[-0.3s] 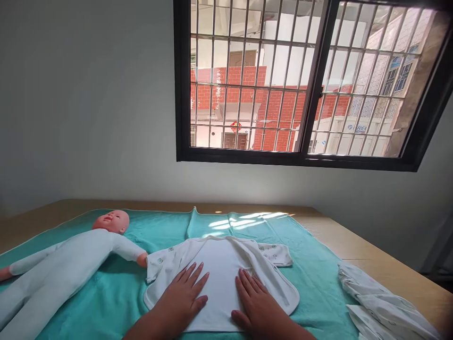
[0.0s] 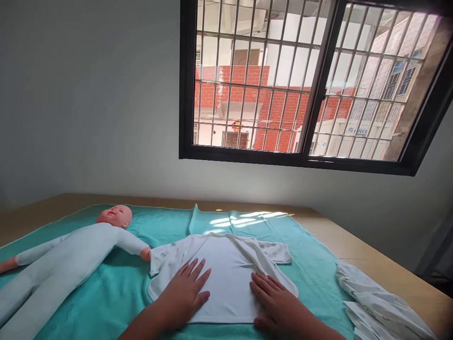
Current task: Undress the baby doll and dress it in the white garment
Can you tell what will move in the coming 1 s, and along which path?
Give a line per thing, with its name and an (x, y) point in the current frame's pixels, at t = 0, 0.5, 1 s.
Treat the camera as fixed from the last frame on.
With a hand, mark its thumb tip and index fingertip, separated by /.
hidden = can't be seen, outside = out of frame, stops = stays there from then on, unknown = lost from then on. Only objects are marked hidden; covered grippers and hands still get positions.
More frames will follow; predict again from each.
right hand: (254, 319)/(249, 285) (269, 305)/(267, 315) (227, 281)/(230, 258)

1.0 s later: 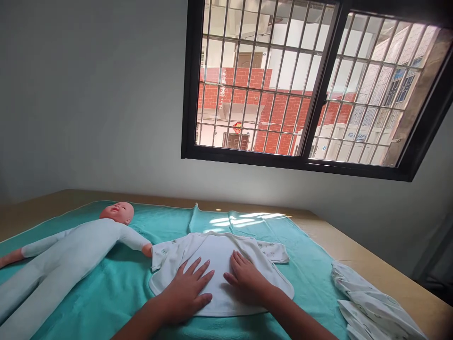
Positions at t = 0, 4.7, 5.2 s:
baby doll with white cloth body: (84, 246) (229, 245) (229, 249)
white baby wrap garment: (221, 270) hidden (204, 255)
right hand: (227, 277)/(230, 256) (207, 233)/(208, 236) (205, 234)/(206, 227)

